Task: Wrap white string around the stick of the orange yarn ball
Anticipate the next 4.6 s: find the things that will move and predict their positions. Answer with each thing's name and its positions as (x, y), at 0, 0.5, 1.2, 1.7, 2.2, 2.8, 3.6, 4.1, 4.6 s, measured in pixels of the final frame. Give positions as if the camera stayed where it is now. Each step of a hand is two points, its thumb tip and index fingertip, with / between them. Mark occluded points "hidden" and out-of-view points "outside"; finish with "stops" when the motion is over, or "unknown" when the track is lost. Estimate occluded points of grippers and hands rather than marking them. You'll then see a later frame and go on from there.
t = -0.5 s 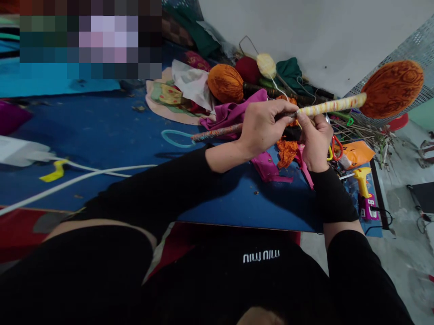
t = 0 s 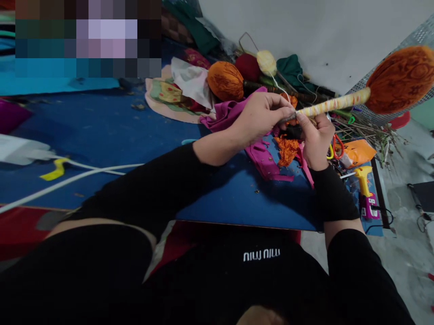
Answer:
stick with orange yarn ball and blue loop: (302, 113) (302, 113) (296, 95) (293, 94) (291, 114) (288, 123) (242, 118) (276, 97) (292, 110)
white string: (290, 99) (291, 104) (297, 104) (295, 109) (291, 106) (292, 108) (293, 114) (344, 109) (311, 124)
left hand: (292, 111)/(291, 117) (297, 117)/(292, 125) (290, 101)/(283, 115) (292, 103)/(288, 106) (287, 117)/(290, 118) (288, 125)/(290, 127) (293, 133)/(299, 131) (276, 99)/(280, 94) (285, 115)/(287, 111)
right hand: (297, 109)/(295, 117) (298, 110)/(298, 119) (301, 111)/(295, 118) (299, 118)/(292, 124) (297, 115)/(291, 120) (294, 113)/(294, 119) (294, 117)/(300, 123) (352, 110)/(361, 111) (353, 104)/(343, 105)

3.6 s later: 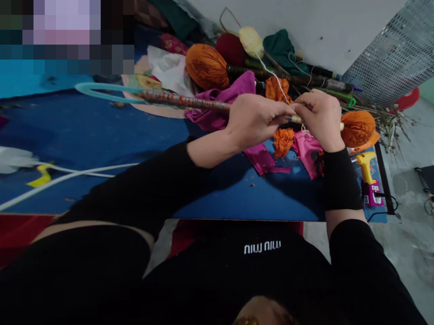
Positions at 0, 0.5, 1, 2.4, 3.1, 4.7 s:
stick with orange yarn ball and blue loop: (229, 107) (264, 80) (282, 93) (285, 96) (278, 115) (275, 79)
white string: (286, 99) (342, 88) (308, 110) (283, 86) (286, 93) hidden
left hand: (286, 120)/(293, 118) (264, 82)/(268, 76) (274, 100)/(277, 95) (278, 106)/(281, 101) (278, 121)/(285, 117) (266, 92)/(270, 80)
right hand: (288, 103)/(295, 109) (352, 89)/(362, 89) (354, 82)/(343, 85) (285, 102)/(285, 109) (283, 96)/(289, 108) unknown

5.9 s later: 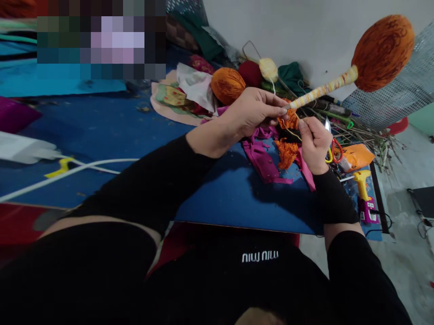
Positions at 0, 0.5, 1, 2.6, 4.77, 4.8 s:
stick with orange yarn ball and blue loop: (295, 105) (292, 117) (241, 126) (293, 112) (240, 129) (240, 128)
white string: (297, 118) (293, 133) (298, 137) hidden (295, 133) (295, 133)
left hand: (288, 115)/(287, 112) (286, 124)/(290, 122) (287, 136)/(293, 134) (284, 119)/(288, 114) (286, 137)/(292, 136) (286, 136)/(292, 136)
right hand: (300, 121)/(298, 136) (295, 122)/(293, 128) (295, 117)/(297, 126) unknown

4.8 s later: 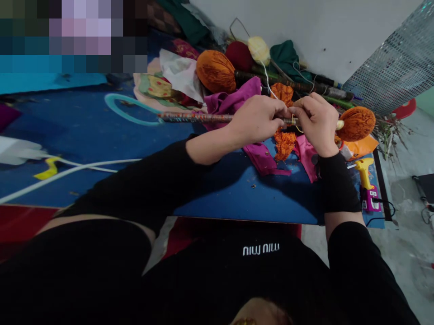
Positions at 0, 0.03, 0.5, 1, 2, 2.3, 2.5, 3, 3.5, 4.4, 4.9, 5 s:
stick with orange yarn ball and blue loop: (232, 118) (232, 117) (234, 113) (270, 93) (261, 60) outside outside outside outside outside outside outside
small cream yarn ball: (258, 50) (258, 50) (258, 50) (258, 50) (258, 50) (258, 50) (258, 50) (258, 50) (255, 43) (263, 49) (258, 34) (258, 33)
white string: (292, 121) (292, 121) (283, 105) (334, 101) (308, 88) (295, 24) (312, 4) (290, 68) (252, 43) (265, 74) (258, 50) (258, 51)
left hand: (282, 125)/(289, 124) (282, 125)/(289, 124) (285, 125)/(297, 121) (272, 93)/(276, 88) (245, 70)/(255, 57) outside outside outside outside outside outside outside
right hand: (289, 104)/(293, 113) (289, 105)/(293, 114) (292, 111)/(293, 119) (336, 102)/(345, 100) (342, 103)/(350, 109) (403, 75)/(373, 95) outside/(398, 37) (339, 59)/(339, 61) (266, 54)/(264, 47) (273, 58)/(275, 53) (271, 28)/(266, 25) (268, 30)/(263, 28)

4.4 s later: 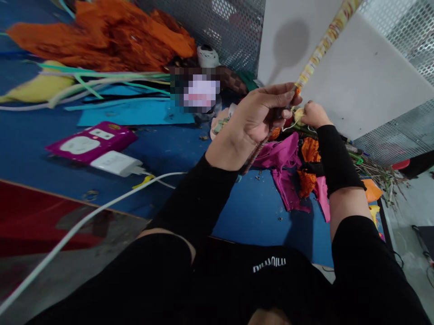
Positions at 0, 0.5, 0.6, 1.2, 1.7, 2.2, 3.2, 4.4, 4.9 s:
stick with orange yarn ball and blue loop: (300, 85) (300, 85) (300, 86) (299, 85) (296, 82) (298, 86) (299, 88) (304, 97) (304, 95)
small cream yarn ball: (300, 115) (299, 107) (299, 107) (299, 115) (304, 101) (316, 106) (323, 123) (317, 123) hidden
white string: (293, 125) (292, 110) (292, 111) (291, 121) (294, 111) (300, 113) (302, 133) (304, 127) (312, 131)
left hand: (291, 94)/(295, 89) (294, 94)/(294, 94) (294, 93)/(294, 93) (292, 96)/(293, 92) (290, 93)/(292, 91) (291, 95)/(294, 94) (290, 97)/(294, 93) (298, 105)/(297, 102) (299, 101)/(300, 102)
right hand: (302, 117)/(303, 113) (305, 101)/(301, 98) (303, 102)/(298, 99) (302, 118)/(302, 110) (309, 101)/(306, 97) (323, 104)/(320, 102) (329, 123)/(329, 119) (323, 122)/(321, 119) unknown

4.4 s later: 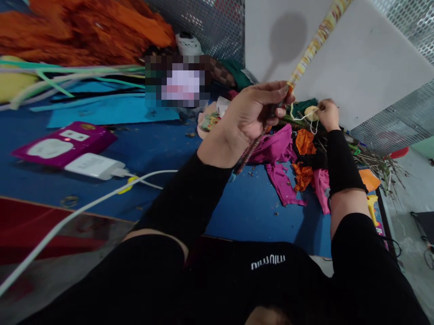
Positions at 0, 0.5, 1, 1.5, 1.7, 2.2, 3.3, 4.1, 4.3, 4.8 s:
stick with orange yarn ball and blue loop: (292, 82) (292, 80) (297, 83) (325, 128) (327, 137) (322, 135) (316, 153) (271, 151) (271, 149) (303, 129)
white string: (298, 118) (306, 122) (318, 127) (334, 135) (331, 138) (325, 144) (328, 143) (322, 160) (324, 147) (343, 147)
left hand: (287, 92)/(285, 89) (288, 87)/(287, 88) (292, 92)/(291, 92) (315, 135)/(319, 131) (322, 144)/(321, 138) (313, 145)/(314, 141) (311, 160)/(317, 157) (308, 163)/(319, 156) (309, 162)/(318, 161) (298, 132)/(304, 123)

